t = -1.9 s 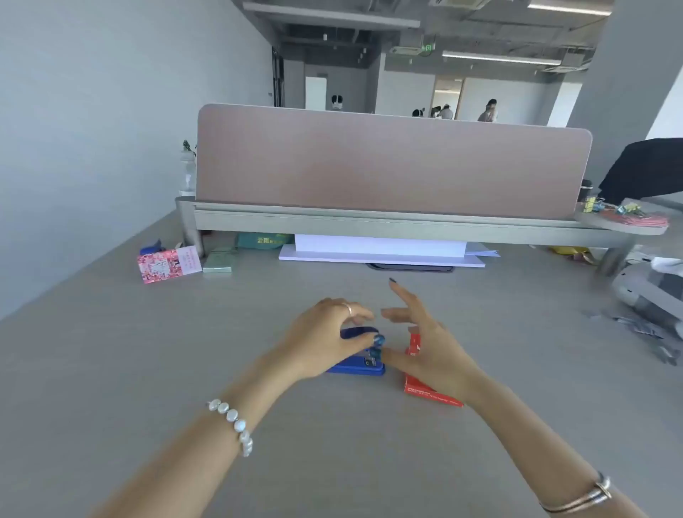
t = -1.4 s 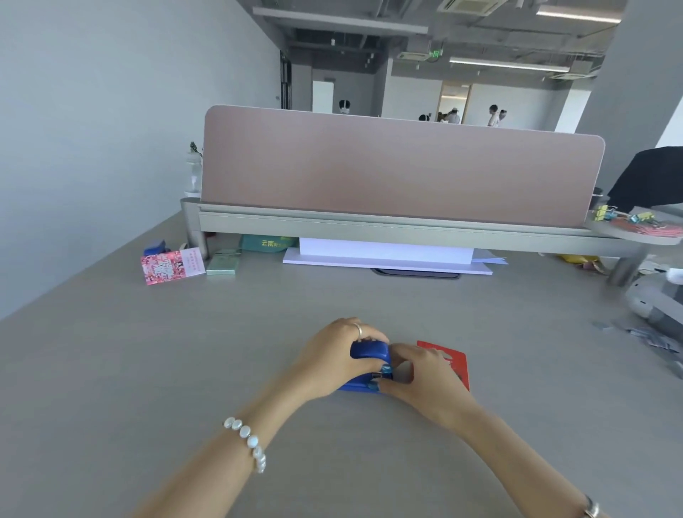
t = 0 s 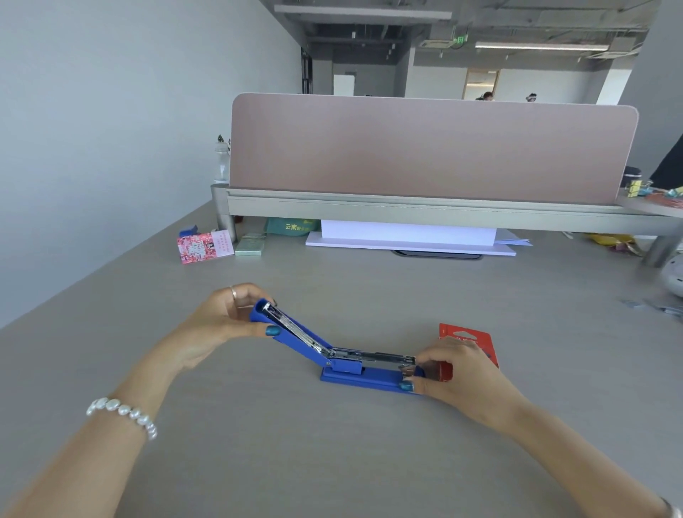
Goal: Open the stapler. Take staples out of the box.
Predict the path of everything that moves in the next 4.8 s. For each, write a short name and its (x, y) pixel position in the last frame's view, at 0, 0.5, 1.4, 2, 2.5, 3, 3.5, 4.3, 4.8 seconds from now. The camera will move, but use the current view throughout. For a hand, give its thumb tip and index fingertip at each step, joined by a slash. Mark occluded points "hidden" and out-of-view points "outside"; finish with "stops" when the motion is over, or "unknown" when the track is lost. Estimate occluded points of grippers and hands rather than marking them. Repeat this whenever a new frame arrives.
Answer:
blue stapler: (347, 362) (341, 367) (321, 359) stops
red staple box: (470, 347) (470, 347) (465, 357) (483, 364) (492, 357) (496, 358) (499, 359) (483, 364) (487, 367)
silver staple strip: hidden hidden hidden hidden hidden hidden (486, 354) (433, 327) (437, 354)
left hand: (278, 341)/(274, 314) (280, 378)/(288, 344) (449, 372)/(464, 340) (463, 349)/(478, 342) (454, 337)/(473, 345) (482, 364)/(487, 351) (471, 354)/(481, 352) (430, 331)/(436, 331) (448, 362)/(449, 347)
right hand: (406, 381)/(419, 381) (408, 382)/(422, 384) (489, 374)/(472, 349) (482, 390)/(475, 365) (483, 382)/(471, 353) (483, 381)/(474, 359) (484, 380)/(477, 360) (495, 393)/(471, 354) (455, 372)/(450, 348)

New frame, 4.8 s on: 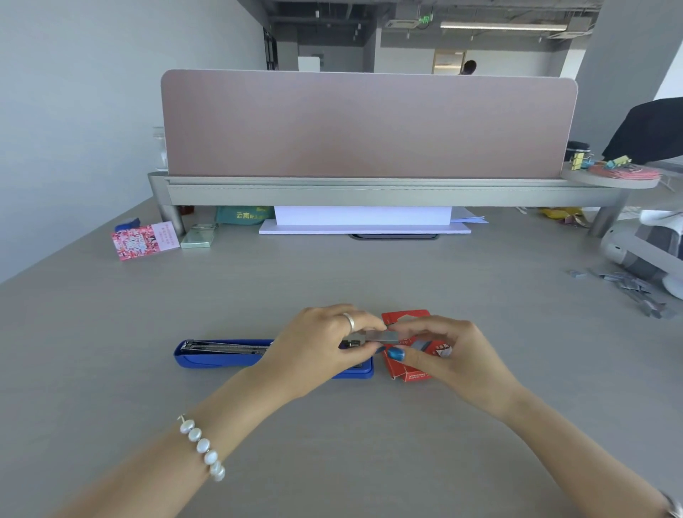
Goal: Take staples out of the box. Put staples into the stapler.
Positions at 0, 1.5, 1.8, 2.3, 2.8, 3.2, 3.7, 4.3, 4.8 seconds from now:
silver staple strip: (374, 336) (379, 351) (370, 334) (300, 321) (301, 329) (302, 330) (303, 325) (313, 329) (316, 344)
short silver staple strip: hidden (393, 350) (409, 336) (364, 335) (336, 344) stops
left hand: (383, 343)/(387, 328) (384, 362)/(391, 348) (362, 343)/(374, 332) (300, 327)/(301, 316) (298, 338)/(303, 327) (299, 337)/(304, 327) (298, 328)/(304, 327) (305, 315)/(313, 340) (278, 315)/(282, 328)
right hand: (392, 353)/(387, 329) (397, 349)/(398, 343) (418, 336)/(409, 329) (379, 332)/(369, 324) (353, 336)/(341, 331) (348, 344)/(340, 335) (358, 357)/(346, 330) (328, 335)/(316, 319) (332, 343)/(319, 336)

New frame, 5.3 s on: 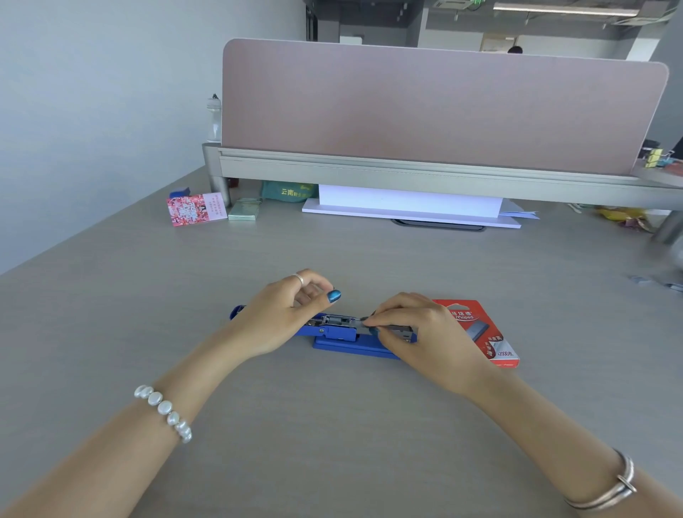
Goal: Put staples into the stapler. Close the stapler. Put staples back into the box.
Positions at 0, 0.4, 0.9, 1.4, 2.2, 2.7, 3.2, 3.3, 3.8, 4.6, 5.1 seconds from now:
blue stapler: (335, 333) (339, 333) (343, 334) (356, 333) (377, 332) (381, 339) (384, 332) (384, 332) (349, 325) stops
red staple box: (477, 331) (477, 331) (477, 331) (477, 331) (477, 331) (477, 331) (477, 331) (479, 331) (493, 335) (514, 334) (525, 336)
left hand: (337, 292)/(336, 294) (304, 350)/(313, 308) (275, 317)/(285, 273) (348, 284)/(343, 263) (381, 316)/(406, 298) (380, 324)/(406, 311) (381, 319)/(405, 302) (381, 319)/(405, 301) (422, 338)/(435, 324) (449, 312)/(479, 301) (451, 322)/(471, 310)
right hand: (381, 329)/(362, 321) (393, 346)/(380, 296) (402, 356)/(401, 338) (401, 355)/(403, 337) (403, 356)/(398, 334) (402, 355)/(406, 343) (434, 338)/(433, 283) (451, 370)/(445, 295) (472, 366)/(456, 322) (506, 342)/(459, 325) (511, 337)/(461, 325)

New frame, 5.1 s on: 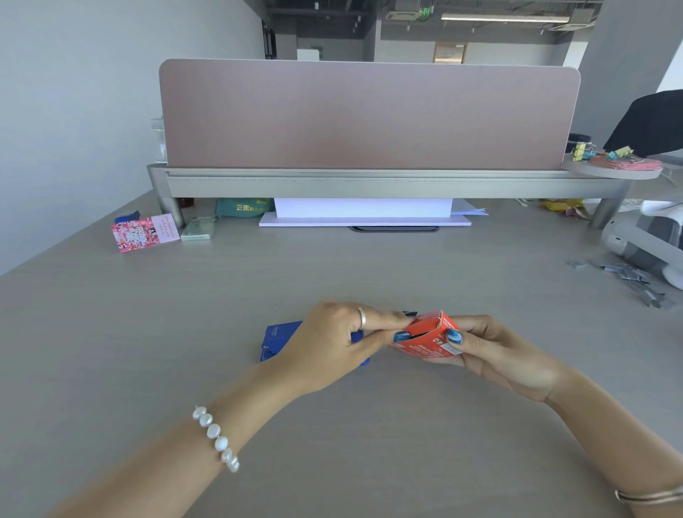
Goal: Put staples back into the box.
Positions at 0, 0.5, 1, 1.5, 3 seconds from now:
blue stapler: (284, 340) (284, 340) (284, 340) (314, 340) (322, 242)
red staple box: (429, 336) (427, 331) (419, 330) (400, 339) (373, 235)
left hand: (392, 325)/(410, 312) (394, 317)/(405, 306) (390, 343)/(385, 346) (318, 342)/(330, 313) (315, 247)/(327, 230)
right hand: (442, 334)/(404, 326) (438, 334)/(403, 322) (426, 365)/(410, 324) (406, 374)/(396, 340) (374, 261)/(373, 245)

